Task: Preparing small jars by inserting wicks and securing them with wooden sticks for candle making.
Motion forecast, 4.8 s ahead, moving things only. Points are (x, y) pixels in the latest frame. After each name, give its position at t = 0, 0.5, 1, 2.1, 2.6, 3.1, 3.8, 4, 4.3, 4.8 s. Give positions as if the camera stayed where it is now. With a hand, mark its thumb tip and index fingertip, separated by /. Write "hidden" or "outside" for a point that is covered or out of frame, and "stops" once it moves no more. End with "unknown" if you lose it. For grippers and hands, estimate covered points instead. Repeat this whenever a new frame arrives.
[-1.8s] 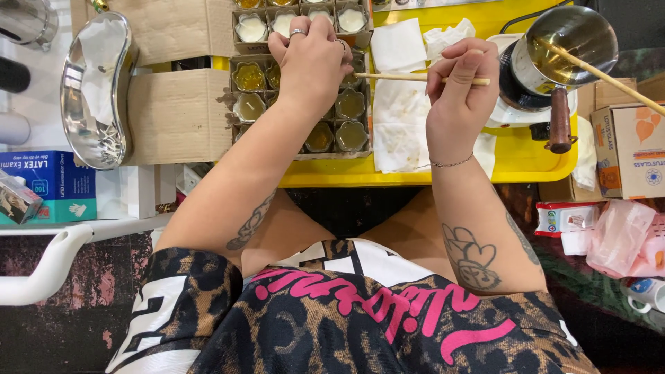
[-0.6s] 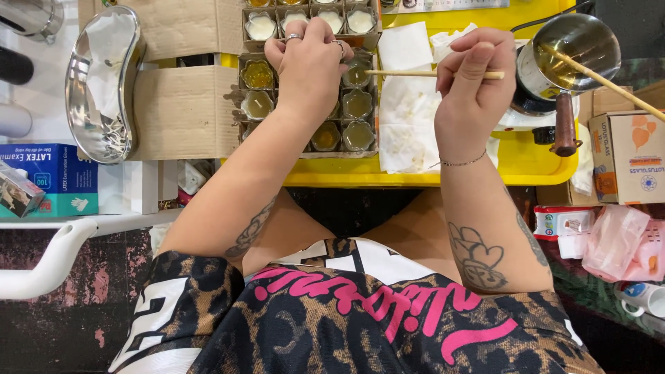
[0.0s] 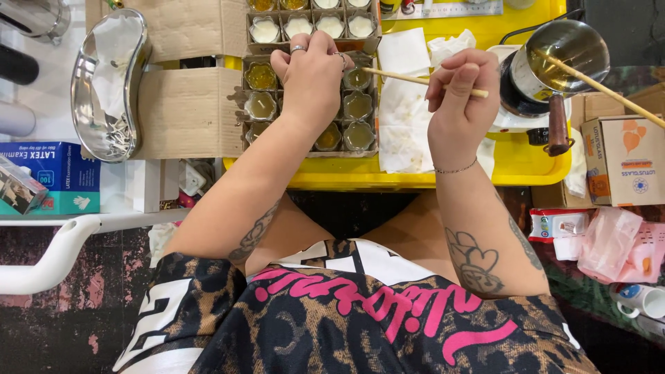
wooden chopstick: (426, 81) (432, 92) (499, 148) (609, 107) (602, 94) (602, 97) (557, 103) stops
left hand: (332, 72)/(350, 69) (320, 74)/(337, 66) (218, 112)/(218, 95) (279, 151)/(279, 130) (264, 161)/(263, 146) (260, 160)/(259, 146) (130, 104)/(125, 90) (142, 107)/(139, 99) (148, 107)/(150, 100) (138, 120)/(165, 107)
right hand: (469, 66)/(449, 71) (489, 77)/(465, 82) (591, 233)/(557, 197) (646, 105)/(663, 103) (644, 97)/outside (653, 101)/outside (458, 130)/(477, 138) (256, 114)/(261, 100) (136, 75)/(144, 64) (155, 43)/(146, 40)

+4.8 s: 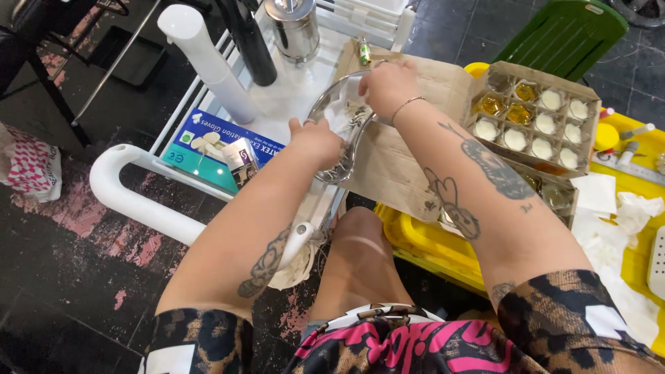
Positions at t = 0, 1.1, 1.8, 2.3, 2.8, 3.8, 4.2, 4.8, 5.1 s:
candle wick with metal tab: hidden (419, 83) (509, 219) (495, 229) (494, 236) (495, 240) (502, 234) stops
left hand: (328, 153)/(347, 149) (345, 147)/(355, 134) (500, 226)/(491, 211) (490, 237)/(485, 224) (486, 234)/(478, 225) (480, 237)/(485, 232) (490, 231)/(490, 226) (489, 234)/(483, 230) (489, 232)/(483, 227)
right hand: (369, 102)/(363, 97) (418, 86)/(418, 85) (525, 229)/(525, 220) (505, 240)/(505, 228) (500, 248)/(505, 222) (504, 248)/(508, 241) (500, 251)/(513, 233) (504, 247)/(510, 236) (505, 247)/(508, 235)

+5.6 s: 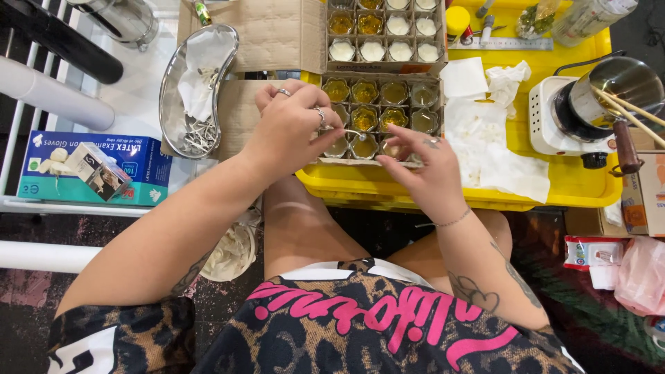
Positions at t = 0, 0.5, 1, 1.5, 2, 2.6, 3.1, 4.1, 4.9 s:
candle wick with metal tab: (352, 132) (356, 121) (350, 147) (341, 119) (363, 144) stops
left hand: (340, 134)/(334, 131) (342, 122)/(336, 123) (336, 146)/(335, 145) (326, 119)/(322, 117) (352, 143)/(353, 141) (351, 146)/(351, 144) (350, 148)/(351, 149) (352, 150)/(352, 145) (349, 149)/(349, 144)
right hand: (379, 161)/(385, 126) (477, 160)/(484, 156) (466, 161)/(471, 156) (466, 162)/(471, 159) stops

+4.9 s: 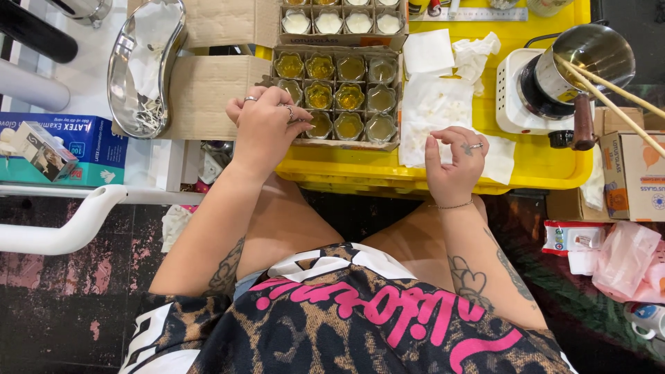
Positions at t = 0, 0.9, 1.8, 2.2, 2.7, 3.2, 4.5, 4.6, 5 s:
candle wick with metal tab: hidden hidden hidden hidden hidden hidden (393, 114) (396, 118) (401, 138)
left hand: (309, 127)/(307, 121) (316, 125)/(313, 121) (128, 65)/(120, 51) (156, 65)/(155, 58) (176, 68)/(172, 62) (176, 64)/(179, 59) (387, 103)/(395, 116) (388, 111)/(396, 121) (393, 148)/(396, 152)
right hand: (429, 139)/(434, 139) (427, 139)/(433, 139) (429, 142)/(435, 141) (406, 110)/(413, 115) (387, 125)/(391, 125) (396, 130)/(398, 129) (383, 127)/(400, 107) (391, 129)/(403, 116) (411, 125)/(411, 127)

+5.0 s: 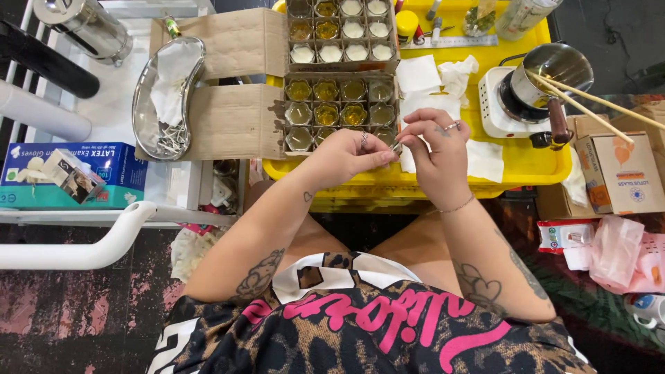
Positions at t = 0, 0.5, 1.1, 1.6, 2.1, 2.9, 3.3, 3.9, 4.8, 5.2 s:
candle wick with metal tab: (397, 146) (397, 151) (401, 148) (397, 150) (401, 158) (399, 160) (396, 156) (402, 133) (383, 141) (383, 141)
left hand: (390, 156)/(392, 160) (392, 157)/(394, 163) (395, 159)/(393, 161) (390, 162)/(389, 156) (395, 170)/(392, 169) (394, 170)/(391, 169) (390, 168)/(389, 166) (379, 156)/(381, 146) (346, 145)/(349, 141) (346, 145)/(349, 141)
right hand: (405, 135)/(405, 136) (400, 153)/(399, 147) (408, 142)/(410, 140) (404, 150)/(403, 138) (399, 159)/(398, 161) (403, 156)/(402, 159) (408, 152)/(401, 147) (409, 137)/(411, 131) (387, 143)/(389, 133) (386, 143)/(388, 135)

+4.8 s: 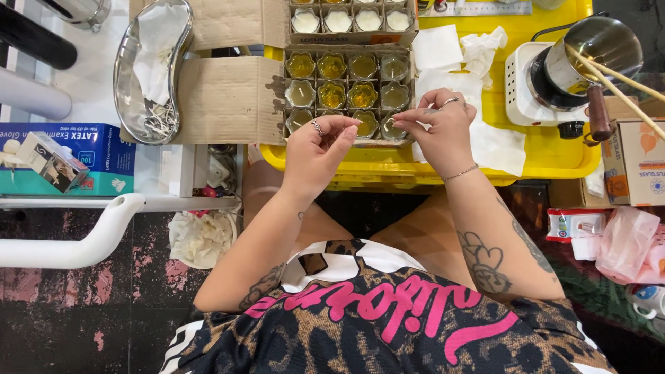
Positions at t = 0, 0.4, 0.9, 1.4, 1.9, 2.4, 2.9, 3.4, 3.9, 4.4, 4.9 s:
candle wick with metal tab: hidden hidden hidden hidden hidden hidden hidden hidden hidden (166, 31) (195, 6)
left hand: (352, 131)/(356, 125) (352, 131)/(356, 125) (350, 131)/(353, 123) (350, 132)/(351, 125) (346, 128)/(346, 118) (151, 46)/(136, 28) (167, 96)/(174, 65) (173, 94)/(183, 84) (174, 99)/(181, 92) (169, 90)/(185, 75) (159, 71)/(171, 55)
right hand: (396, 126)/(399, 115) (396, 127)/(398, 117) (394, 131)/(395, 120) (395, 130)/(396, 116) (410, 118)/(411, 105) (356, 115)/(351, 99) (183, 34)/(184, 25) (193, 59)/(191, 50) (195, 54)/(200, 52) (168, 31)/(176, 25) outside/(199, 6)

